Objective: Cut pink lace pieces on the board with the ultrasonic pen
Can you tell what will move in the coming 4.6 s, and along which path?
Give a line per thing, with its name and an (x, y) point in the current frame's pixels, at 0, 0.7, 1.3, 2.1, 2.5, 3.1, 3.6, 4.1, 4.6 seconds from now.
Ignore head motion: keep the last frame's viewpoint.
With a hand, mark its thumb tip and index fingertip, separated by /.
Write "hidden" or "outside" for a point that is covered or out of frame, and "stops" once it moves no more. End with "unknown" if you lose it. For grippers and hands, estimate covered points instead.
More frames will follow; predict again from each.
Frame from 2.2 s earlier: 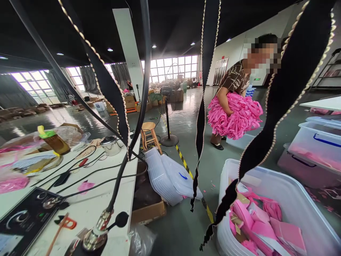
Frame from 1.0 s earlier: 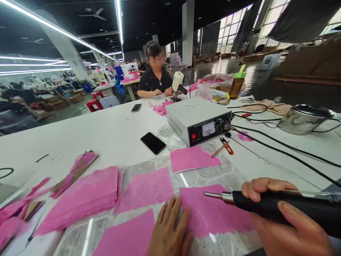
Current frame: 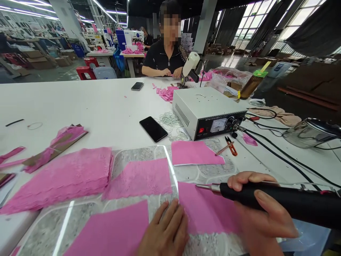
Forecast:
black ultrasonic pen: (282, 201) (270, 196) (245, 209) (267, 220) (261, 218) (323, 232) outside outside (284, 219)
lined pink lace piece: (208, 210) (208, 210) (208, 210) (208, 210) (208, 210) (208, 210) (214, 207) (201, 206) (168, 206)
left hand: (186, 228)/(188, 219) (186, 227)/(186, 218) (187, 235)/(188, 225) (189, 238)/(190, 231) (189, 238)/(190, 232) (180, 233)/(189, 224) (224, 197)/(227, 204) (252, 218)/(254, 221) (143, 211)/(146, 201)
right hand: (254, 190)/(253, 181) (248, 189)/(246, 182) (235, 200)/(231, 192) (244, 210)/(237, 203) (241, 212)/(236, 204) (297, 214)/(302, 208) (332, 203)/(332, 195) (314, 215)/(314, 202) (198, 255)/(194, 238)

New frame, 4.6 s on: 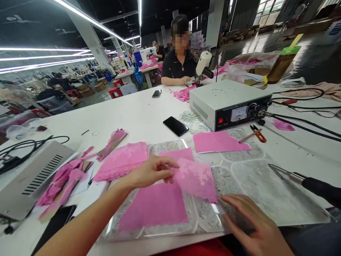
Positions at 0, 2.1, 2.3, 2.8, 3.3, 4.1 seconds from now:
lined pink lace piece: (196, 179) (166, 186) (139, 139) (127, 160) (124, 149) hidden
lined pink lace piece: (155, 206) (165, 186) (139, 139) (126, 161) (123, 150) hidden
sheer pink lace piece: (176, 155) (176, 155) (176, 155) (176, 155) (176, 155) (170, 164)
left hand: (177, 173)/(178, 171) (133, 165)/(134, 161) (106, 141)/(108, 143) (98, 173)/(100, 176) (95, 159)/(98, 164) (145, 181)/(152, 182)
right hand: (226, 215)/(222, 202) (181, 172)/(187, 180) (155, 130)/(159, 135) (141, 162)/(141, 168) (140, 147)/(138, 151) (190, 169)/(188, 173)

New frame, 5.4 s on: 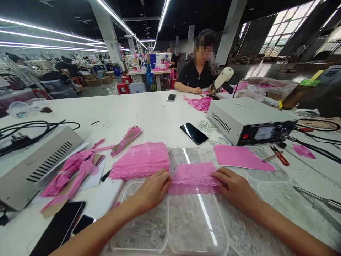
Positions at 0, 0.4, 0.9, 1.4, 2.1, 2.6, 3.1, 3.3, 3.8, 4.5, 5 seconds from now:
sheer pink lace piece: (194, 174) (193, 173) (187, 174) (186, 177) (197, 182) (195, 190) (195, 226) (198, 231) (200, 219) stops
sheer pink lace piece: (194, 188) (194, 188) (194, 188) (194, 188) (194, 188) (194, 188) (194, 188) (190, 185) (211, 170) (278, 187) (269, 187)
left hand: (168, 182)/(168, 187) (164, 175)/(163, 181) (169, 176)/(165, 182) (168, 183)/(173, 182) (189, 194)/(191, 175) (169, 207)/(174, 212) (167, 234)/(171, 226) (164, 233)/(169, 225) (185, 227)/(191, 220) (208, 204)/(219, 204) (248, 219)/(254, 215)
right hand: (223, 182)/(210, 178) (225, 171)/(215, 170) (190, 182)/(182, 172) (197, 170)/(190, 170) (212, 180)/(203, 179) (227, 197)/(215, 197) (202, 202)/(193, 208) (165, 192)/(164, 197) (227, 154)/(224, 158) (289, 207)/(281, 210) (257, 203)/(262, 212)

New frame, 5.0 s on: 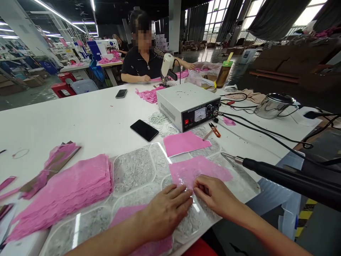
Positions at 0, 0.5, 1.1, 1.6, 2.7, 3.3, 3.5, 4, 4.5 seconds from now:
sheer pink lace piece: (198, 172) (194, 174) (201, 181) stops
left hand: (187, 210)/(194, 201) (187, 209)/(194, 206) (167, 216)/(177, 206) (153, 208)/(161, 194) (177, 209)/(186, 194) (171, 151)/(170, 147) stops
right hand: (196, 187)/(200, 194) (201, 189)/(208, 193) (229, 186)/(230, 191) (239, 205)/(229, 201) (243, 206)/(244, 216) (194, 147)/(191, 149) stops

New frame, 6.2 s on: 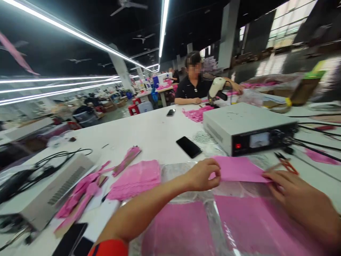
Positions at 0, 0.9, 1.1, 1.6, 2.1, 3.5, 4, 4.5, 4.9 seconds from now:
plain pink lining piece: (239, 169) (256, 212) (263, 212) (249, 204) (257, 212) (241, 223) stops
plain pink lining piece: (239, 169) (247, 211) (253, 211) (238, 203) (246, 208) (188, 211) (176, 210) (172, 226) (173, 225)
left hand: (218, 180)/(219, 183) (225, 223)/(226, 234) (246, 221)/(246, 230) (302, 234)/(297, 228) (291, 220)/(298, 232) (183, 227)/(182, 210) (150, 206)/(160, 204) (140, 245)/(153, 242) (129, 244)/(153, 241)
right hand: (267, 179)/(260, 176) (314, 228)/(294, 217) (317, 228)/(297, 219) (319, 229)/(297, 218) (338, 238)/(308, 221) (201, 223)/(194, 223) (202, 213)/(193, 212) (202, 240)/(191, 244) (208, 246)/(194, 245)

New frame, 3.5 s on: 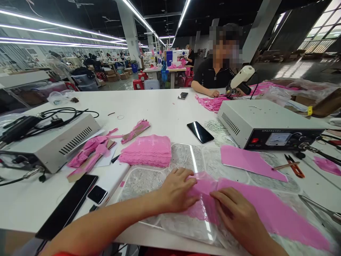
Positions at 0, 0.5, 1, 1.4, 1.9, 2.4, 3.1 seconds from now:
plain pink lining piece: (266, 208) (266, 208) (266, 208) (266, 208) (273, 200) (280, 203) (288, 201)
plain pink lining piece: (201, 186) (192, 183) (187, 194) (187, 194) (192, 187) stops
left hand: (195, 197)/(195, 185) (170, 174)/(178, 175) (159, 202)/(169, 202) (146, 199)/(168, 202) (230, 201)/(237, 208) (236, 204)/(235, 212) (239, 202)/(247, 210)
right hand: (219, 198)/(211, 196) (221, 190)/(211, 188) (218, 210)/(206, 211) (223, 216)/(209, 213) (316, 234)/(301, 223) (323, 236)/(311, 225) outside/(321, 228)

